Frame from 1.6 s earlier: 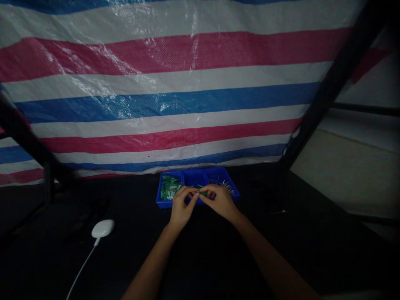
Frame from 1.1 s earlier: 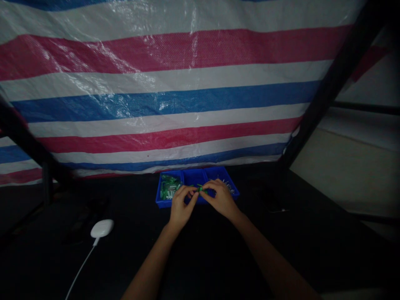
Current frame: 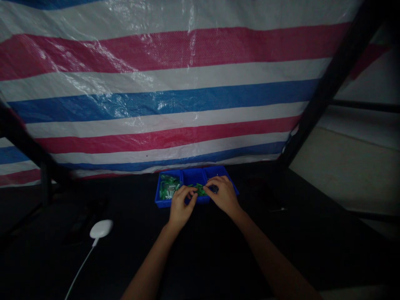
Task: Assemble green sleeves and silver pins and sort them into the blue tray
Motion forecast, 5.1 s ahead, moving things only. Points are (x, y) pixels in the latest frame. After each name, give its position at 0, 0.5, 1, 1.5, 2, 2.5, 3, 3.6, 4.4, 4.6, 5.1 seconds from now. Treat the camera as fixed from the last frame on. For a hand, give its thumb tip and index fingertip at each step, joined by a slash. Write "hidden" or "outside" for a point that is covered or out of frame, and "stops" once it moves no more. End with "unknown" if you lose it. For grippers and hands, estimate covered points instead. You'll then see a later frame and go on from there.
left hand: (196, 195)/(198, 191) (196, 195)/(198, 191) (195, 193)/(196, 190) (196, 194)/(196, 189) (194, 192)/(193, 194) (196, 194)/(188, 199) (196, 195)/(188, 203) (196, 196)/(189, 206) (196, 193)/(186, 200) (196, 194)/(185, 201) (196, 195)/(188, 204)
right hand: (205, 187)/(206, 189) (225, 173)/(225, 174) (228, 172)/(227, 171) (226, 172)/(226, 170) (210, 183)/(209, 180) (198, 194)/(202, 195) (198, 192)/(207, 194) (198, 194)/(206, 195) (198, 195)/(203, 195) stops

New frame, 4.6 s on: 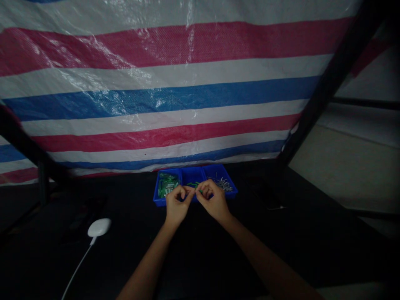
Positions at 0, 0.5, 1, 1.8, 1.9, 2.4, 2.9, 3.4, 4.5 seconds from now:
blue tray full of green sleeves: (166, 187) (166, 187) (166, 187) (166, 187) (166, 187) (166, 187) (153, 189) (142, 190) (142, 190)
blue tray with a few assembled pieces: (193, 181) (193, 181) (193, 181) (193, 181) (193, 181) (193, 181) (180, 182) (169, 183) (169, 183)
blue tray for silver pins: (220, 180) (220, 180) (220, 180) (218, 181) (219, 181) (219, 181) (204, 183) (196, 184) (196, 177)
pile of silver pins: (223, 184) (223, 184) (223, 184) (223, 184) (223, 184) (223, 184) (204, 189) (195, 190) (192, 194)
left hand: (194, 192)/(184, 199) (194, 193)/(186, 203) (195, 194)/(188, 205) (186, 192)/(180, 192) (184, 193)/(180, 193) (181, 195)/(176, 194) (179, 196)/(174, 194) (180, 191)/(177, 189) (192, 193)/(189, 191)
right hand: (198, 192)/(200, 192) (197, 192)/(202, 192) (198, 193)/(201, 191) (226, 175)/(227, 171) (227, 175)/(229, 170) (225, 178)/(224, 175) (209, 180)/(209, 174) (206, 181)/(204, 176) (202, 183)/(205, 167)

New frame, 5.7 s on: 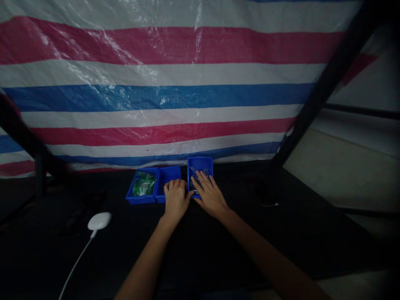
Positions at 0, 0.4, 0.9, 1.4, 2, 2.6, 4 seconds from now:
pile of silver pins: (199, 178) (196, 182) (196, 186) (195, 188) (195, 190) hidden (195, 196)
right hand: (195, 197)/(192, 178) (193, 198)/(190, 177) (193, 197)/(190, 179) (193, 197)/(191, 186) (193, 197)/(191, 183) (193, 197)/(192, 189) (189, 199)/(192, 191)

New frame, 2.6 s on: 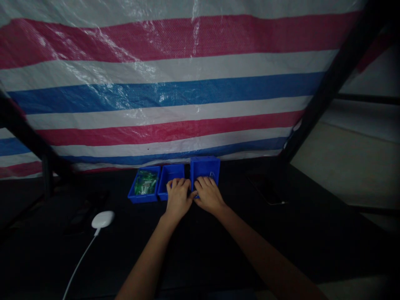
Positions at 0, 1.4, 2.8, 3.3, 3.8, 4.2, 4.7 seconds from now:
pile of silver pins: hidden (197, 194) (207, 199) (208, 199) (208, 201) (203, 204) (202, 204)
right hand: (195, 195)/(194, 188) (191, 197)/(194, 189) (188, 198)/(194, 191) (188, 200)/(193, 191) (189, 198)/(194, 184) (192, 196)/(195, 187) (194, 198)/(196, 192)

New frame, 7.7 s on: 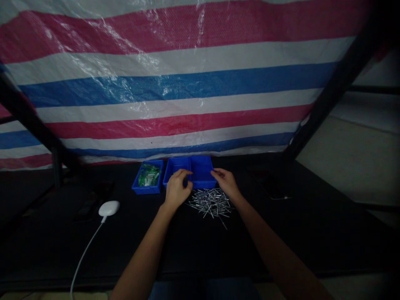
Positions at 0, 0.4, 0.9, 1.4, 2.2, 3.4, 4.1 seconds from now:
left hand: (189, 182)/(194, 175) (188, 181)/(193, 175) (188, 181)/(193, 175) (188, 179)/(193, 175) (197, 181)/(195, 181) (198, 181)/(196, 182) (197, 182)/(197, 183)
right hand: (211, 172)/(210, 171) (213, 171)/(211, 170) (216, 170)/(215, 167) (213, 173)/(211, 171) (225, 183)/(223, 182) (219, 188)/(217, 185) (225, 169)/(225, 168)

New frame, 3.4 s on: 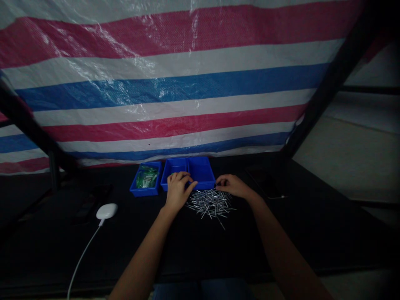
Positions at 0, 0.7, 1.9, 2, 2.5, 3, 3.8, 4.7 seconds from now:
single silver pin: hidden (219, 172) (201, 176) (201, 177) (199, 175) (197, 177) (198, 179) (202, 176)
right hand: (217, 188)/(215, 185) (222, 170)/(222, 169) (205, 176)/(204, 173) (204, 176)/(203, 174) (204, 176)/(203, 171) (203, 178)/(201, 177) (200, 181)/(198, 181) (204, 177)/(201, 175)

